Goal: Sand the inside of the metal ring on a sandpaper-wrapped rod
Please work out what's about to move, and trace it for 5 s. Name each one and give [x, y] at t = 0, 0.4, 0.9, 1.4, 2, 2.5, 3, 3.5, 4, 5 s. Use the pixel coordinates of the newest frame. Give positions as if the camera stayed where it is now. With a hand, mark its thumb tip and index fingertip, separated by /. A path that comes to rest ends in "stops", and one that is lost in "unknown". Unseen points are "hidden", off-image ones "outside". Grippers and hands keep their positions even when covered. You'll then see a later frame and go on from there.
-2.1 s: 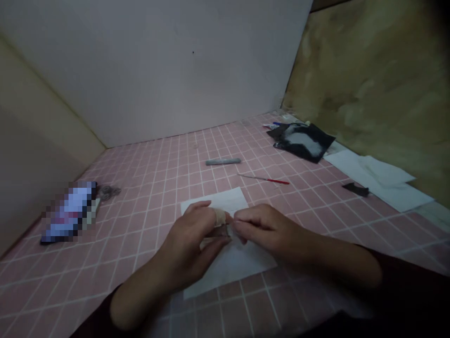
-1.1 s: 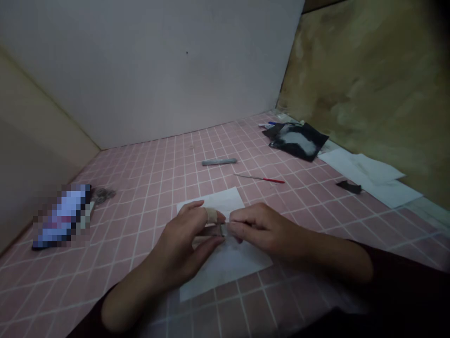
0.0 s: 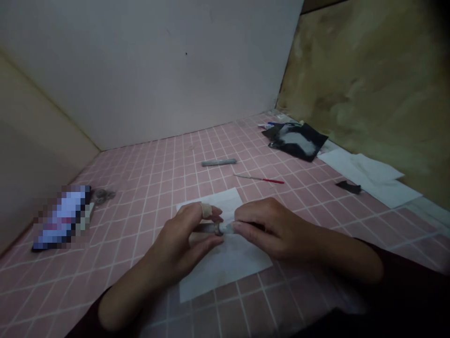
small metal ring: [217, 228] [217, 234] [217, 237] [213, 231] [209, 226] [196, 217] [208, 222] [199, 214] [210, 223] [213, 223]
sandpaper-wrapped rod: [223, 228] [222, 234] [222, 237] [220, 230] [212, 224] [213, 213] [211, 221] [213, 209] [211, 222] [214, 223]
left hand: [217, 237]/[221, 218] [215, 241]/[223, 223] [217, 243]/[223, 224] [214, 237]/[220, 224] [209, 232]/[213, 220] [200, 225]/[203, 214] [206, 227]/[209, 218] [202, 222]/[206, 213] [204, 224]/[209, 214] [206, 224]/[209, 214]
right hand: [236, 228]/[256, 239] [236, 237]/[251, 247] [236, 239]/[250, 249] [233, 226]/[252, 240] [220, 222]/[238, 234] [222, 210]/[241, 222] [219, 212]/[239, 225] [221, 208]/[241, 221] [222, 208]/[241, 221] [224, 210]/[242, 223]

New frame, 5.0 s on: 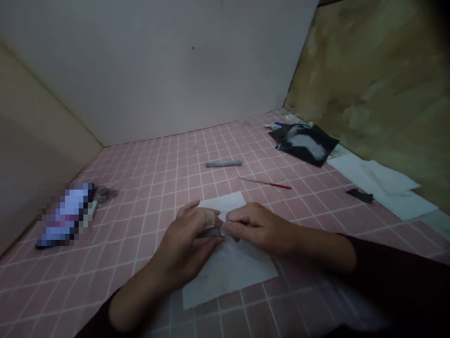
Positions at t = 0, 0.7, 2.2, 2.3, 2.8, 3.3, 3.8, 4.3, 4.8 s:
small metal ring: [219, 231] [214, 226] [219, 230] [215, 225] [213, 226] [209, 221] [218, 231] stops
sandpaper-wrapped rod: [220, 231] [221, 224] [219, 230] [222, 223] [220, 224] [224, 217] [220, 230] stops

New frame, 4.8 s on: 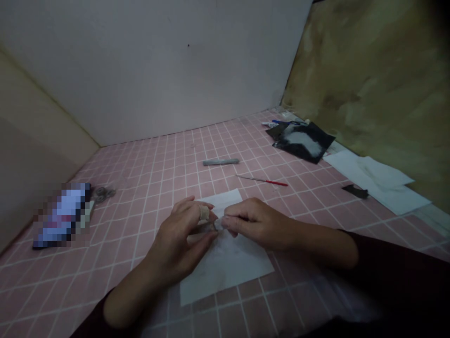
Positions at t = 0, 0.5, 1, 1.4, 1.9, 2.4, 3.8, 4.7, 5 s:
small metal ring: [213, 226] [203, 217] [215, 227] [204, 219] [216, 229] [203, 219] [215, 230] stops
sandpaper-wrapped rod: [214, 225] [221, 209] [217, 226] [220, 213] [217, 229] [222, 212] [216, 230] stops

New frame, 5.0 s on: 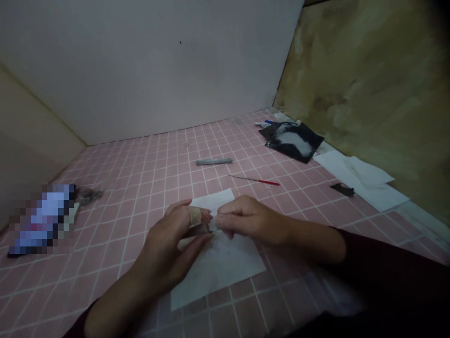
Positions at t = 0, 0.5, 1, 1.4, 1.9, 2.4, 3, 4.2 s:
small metal ring: [207, 228] [202, 223] [208, 230] [206, 227] [200, 223] [198, 219] [200, 221] [206, 228]
sandpaper-wrapped rod: [208, 228] [209, 221] [209, 230] [209, 226] [208, 221] [213, 214] [211, 218] [212, 228]
right hand: [220, 216]/[239, 231] [220, 216]/[241, 231] [222, 216]/[241, 231] [221, 218]/[240, 232] [221, 216]/[240, 232] [221, 214]/[241, 229] [221, 217]/[242, 231] [222, 230]/[241, 236]

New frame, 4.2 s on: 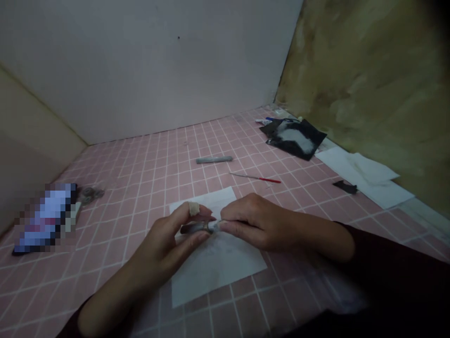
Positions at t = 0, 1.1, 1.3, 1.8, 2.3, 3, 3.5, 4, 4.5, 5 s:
small metal ring: [206, 226] [206, 236] [194, 225] [207, 232] [198, 222] [199, 223] [198, 221] [207, 228] [197, 225] [204, 228]
sandpaper-wrapped rod: [212, 226] [212, 236] [211, 220] [210, 231] [212, 216] [206, 222] [212, 217] [209, 227] [198, 225] [208, 227]
left hand: [206, 232]/[211, 219] [208, 241]/[213, 225] [200, 234]/[204, 217] [203, 233]/[207, 218] [201, 230]/[206, 211] [198, 226]/[200, 204] [202, 229]/[205, 210] [204, 230]/[209, 217] [199, 232]/[203, 211] [202, 233]/[207, 216]
right hand: [222, 229]/[241, 235] [223, 235]/[243, 242] [223, 224]/[244, 235] [220, 221]/[239, 234] [218, 216]/[239, 230] [222, 214]/[241, 228] [220, 218]/[242, 231] [219, 217]/[237, 232] [223, 213]/[241, 227] [218, 221]/[237, 235]

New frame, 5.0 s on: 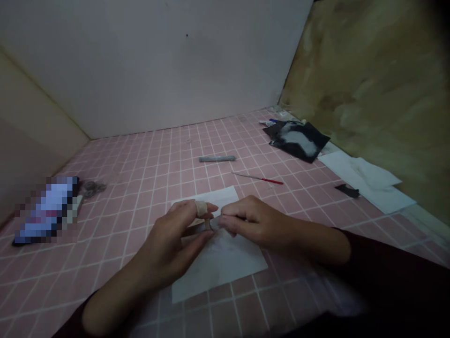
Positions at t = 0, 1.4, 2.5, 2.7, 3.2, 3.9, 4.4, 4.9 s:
small metal ring: [207, 225] [212, 227] [207, 226] [204, 220] [212, 225] [201, 217] [213, 227] [203, 219]
sandpaper-wrapped rod: [211, 224] [214, 226] [210, 225] [213, 216] [212, 225] [216, 212] [216, 226] [213, 217]
left hand: [205, 230]/[211, 214] [211, 234]/[220, 219] [205, 228]/[210, 215] [205, 227]/[209, 212] [207, 227]/[215, 217] [205, 225]/[210, 214] [207, 226]/[214, 216] [205, 226]/[209, 215]

